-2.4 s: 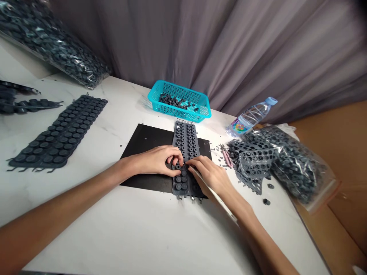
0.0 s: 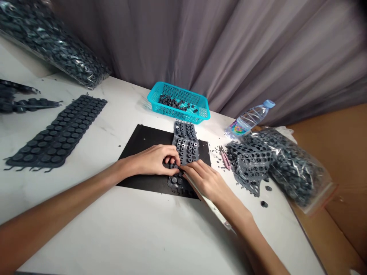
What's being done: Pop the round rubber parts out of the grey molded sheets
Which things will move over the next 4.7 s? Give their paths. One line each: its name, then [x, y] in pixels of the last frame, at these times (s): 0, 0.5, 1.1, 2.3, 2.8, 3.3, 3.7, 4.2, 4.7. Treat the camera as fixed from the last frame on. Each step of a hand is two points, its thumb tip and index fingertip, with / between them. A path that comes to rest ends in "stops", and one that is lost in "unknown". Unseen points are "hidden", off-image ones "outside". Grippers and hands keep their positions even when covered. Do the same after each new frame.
white craft knife: [206, 201] [235, 171] [214, 189] [217, 192] [211, 194] [208, 202] [208, 203] [222, 187] [213, 194]
right hand: [185, 175]/[181, 168] [210, 157]/[208, 155] [191, 178]/[187, 176] [192, 177]/[189, 175] [189, 177]/[188, 176] [187, 176]/[183, 170] [187, 175]/[184, 171] [198, 169]/[193, 167] [189, 177]/[188, 176]

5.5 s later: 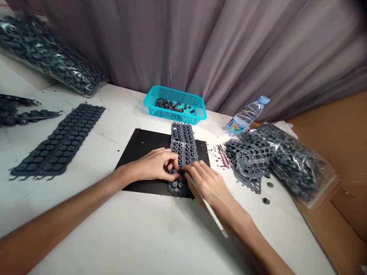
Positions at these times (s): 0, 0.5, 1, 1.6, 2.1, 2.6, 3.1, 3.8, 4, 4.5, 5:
white craft knife: [206, 204] [227, 174] [209, 196] [205, 197] [201, 207] [210, 196] [206, 198] [211, 195] [209, 197] [204, 202] [198, 209]
left hand: [177, 176]/[173, 169] [177, 176]/[176, 172] [174, 176]/[178, 172] [174, 177]/[178, 170] [175, 177]/[179, 166] [176, 178]/[180, 161] [176, 178]/[180, 162] stops
right hand: [188, 172]/[185, 169] [215, 160]/[212, 148] [183, 180]/[181, 180] [182, 178]/[181, 175] [181, 174]/[180, 169] [186, 179]/[183, 179] [184, 177]/[180, 176] [186, 177]/[183, 175] [184, 179]/[183, 178] [182, 176]/[180, 174] [182, 176]/[180, 174]

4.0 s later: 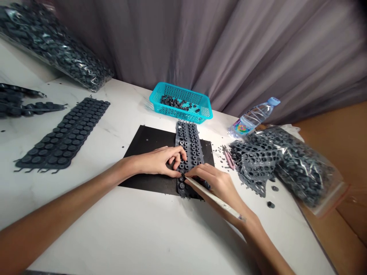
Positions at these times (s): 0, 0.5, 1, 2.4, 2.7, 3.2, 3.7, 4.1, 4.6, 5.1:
white craft knife: [214, 198] [210, 203] [203, 210] [215, 195] [213, 197] [208, 204] [205, 203] [219, 194] [216, 196] [215, 202]
left hand: [181, 177]/[186, 162] [181, 177]/[186, 162] [182, 177]/[186, 163] [179, 173]/[180, 168] [180, 173]/[179, 169] stops
right hand: [189, 179]/[188, 178] [187, 175]/[185, 173] [187, 175]/[185, 173] [191, 178]/[189, 178] [189, 177]/[189, 177] [187, 174]/[185, 172] [188, 172]/[185, 168] [193, 177]/[191, 176] [190, 178]/[188, 176] [191, 173]/[186, 168]

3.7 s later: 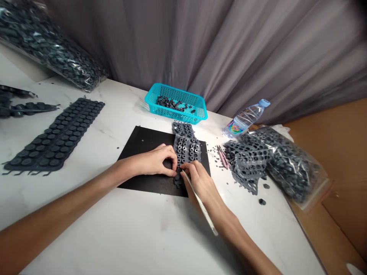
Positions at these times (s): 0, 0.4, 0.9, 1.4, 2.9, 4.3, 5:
white craft knife: [200, 202] [213, 193] [210, 195] [209, 201] [206, 205] [205, 203] [202, 207]
right hand: [183, 172]/[181, 169] [188, 176]/[186, 176] [185, 178]/[183, 176] [186, 173]/[182, 169] [184, 176]/[181, 172] [186, 176]/[181, 174] [185, 175]/[182, 170]

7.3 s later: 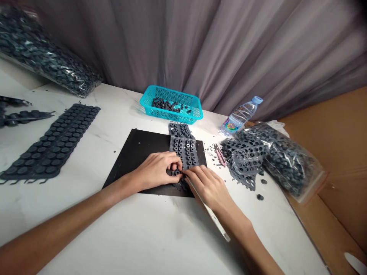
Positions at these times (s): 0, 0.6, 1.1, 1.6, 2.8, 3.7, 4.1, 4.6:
white craft knife: [207, 208] [233, 178] [215, 199] [212, 200] [216, 200] [214, 200] [211, 205] [211, 208]
right hand: [188, 177]/[185, 173] [219, 163]/[217, 159] [192, 181]/[189, 180] [189, 179]/[187, 176] [191, 182]/[188, 179] [191, 182]/[188, 180] [189, 181]/[185, 176] [189, 179]/[186, 174]

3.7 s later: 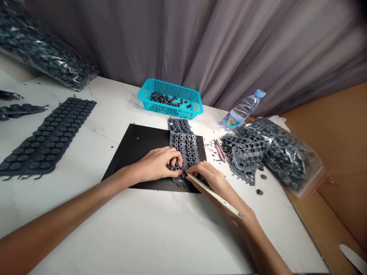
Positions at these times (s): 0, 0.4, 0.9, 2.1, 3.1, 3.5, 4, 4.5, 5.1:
white craft knife: [214, 195] [211, 200] [211, 203] [211, 202] [221, 195] [218, 196] [215, 198] [211, 204] [211, 205]

